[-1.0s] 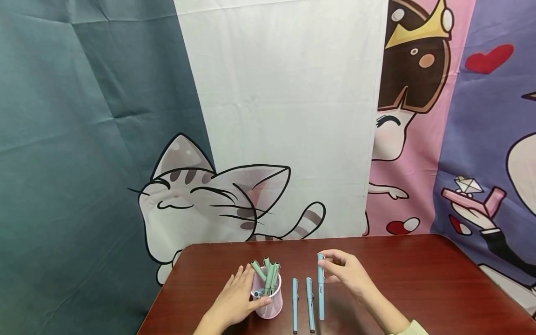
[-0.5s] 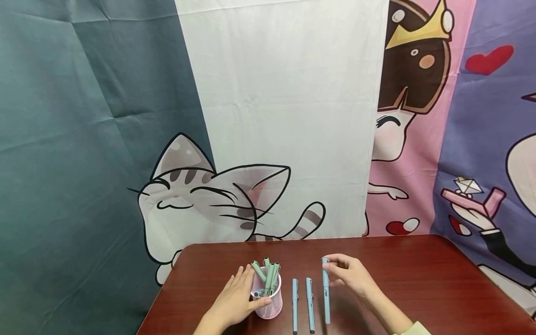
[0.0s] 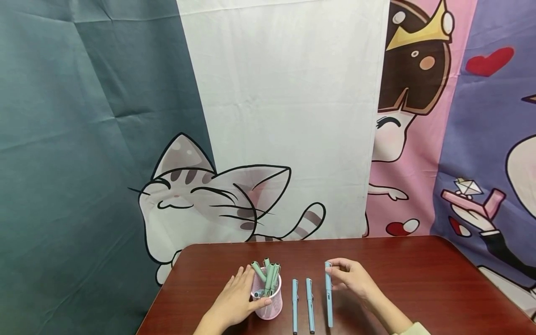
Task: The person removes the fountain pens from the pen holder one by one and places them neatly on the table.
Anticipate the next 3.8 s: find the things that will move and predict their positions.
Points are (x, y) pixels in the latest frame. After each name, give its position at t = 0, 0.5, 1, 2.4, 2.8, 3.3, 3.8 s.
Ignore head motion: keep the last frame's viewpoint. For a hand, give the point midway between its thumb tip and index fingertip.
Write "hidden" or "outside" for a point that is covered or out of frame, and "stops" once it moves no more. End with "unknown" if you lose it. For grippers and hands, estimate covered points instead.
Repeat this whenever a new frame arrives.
light blue fountain pen: (328, 294) (329, 295) (330, 298) (331, 303) stops
right hand: (326, 268) (326, 272) (326, 275) (327, 283) stops

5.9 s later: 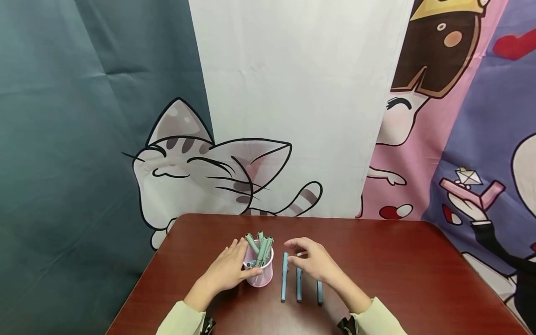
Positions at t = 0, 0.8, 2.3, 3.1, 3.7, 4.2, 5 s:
light blue fountain pen: (252, 264) (252, 264) (249, 263) (258, 256) (268, 247) (286, 243) (318, 257)
right hand: (285, 255) (254, 263) (245, 265) (254, 248) (274, 235) (293, 232) (320, 236)

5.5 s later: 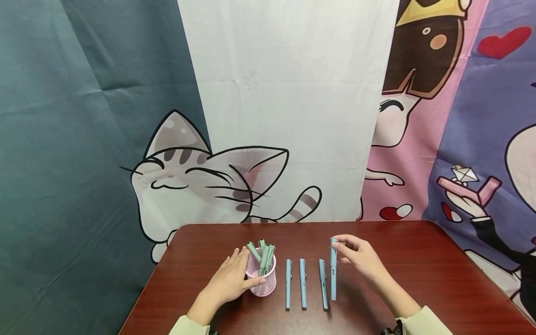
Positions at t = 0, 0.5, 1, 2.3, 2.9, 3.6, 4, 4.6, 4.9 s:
light blue fountain pen: (333, 269) (340, 275) (342, 280) (345, 285) (345, 286) stops
right hand: (333, 245) (339, 250) (342, 256) (342, 263) (341, 265) (341, 265) (341, 265) (343, 262) (337, 255)

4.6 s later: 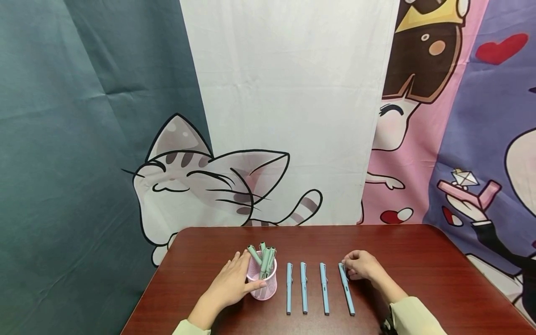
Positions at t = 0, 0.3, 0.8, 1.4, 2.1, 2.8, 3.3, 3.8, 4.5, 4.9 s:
right hand: (344, 265) (337, 258) (320, 254) (300, 251) (284, 252) (274, 254) (271, 254) (270, 255) (270, 252) (273, 246)

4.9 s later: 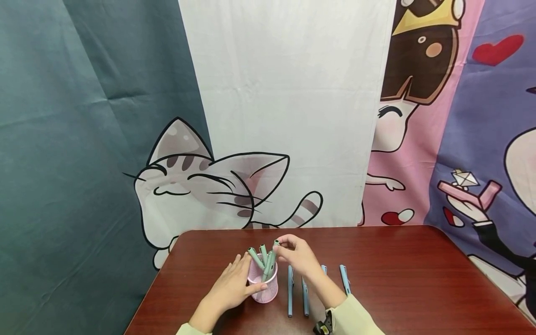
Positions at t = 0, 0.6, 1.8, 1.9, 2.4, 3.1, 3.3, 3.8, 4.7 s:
mint green fountain pen: (273, 258) (280, 250) (319, 258) (324, 261) (340, 268) (356, 279) (359, 281) (364, 286) (366, 288)
right hand: (273, 247) (283, 236) (317, 236) (321, 237) (336, 243) (352, 254) (354, 256) (358, 261) (360, 266)

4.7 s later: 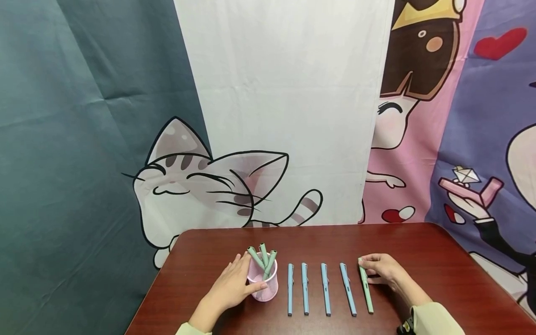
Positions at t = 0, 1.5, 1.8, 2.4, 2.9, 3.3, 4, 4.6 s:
right hand: (360, 265) (361, 268) (364, 265) (350, 257) (336, 254) (322, 252) (304, 253) (291, 253)

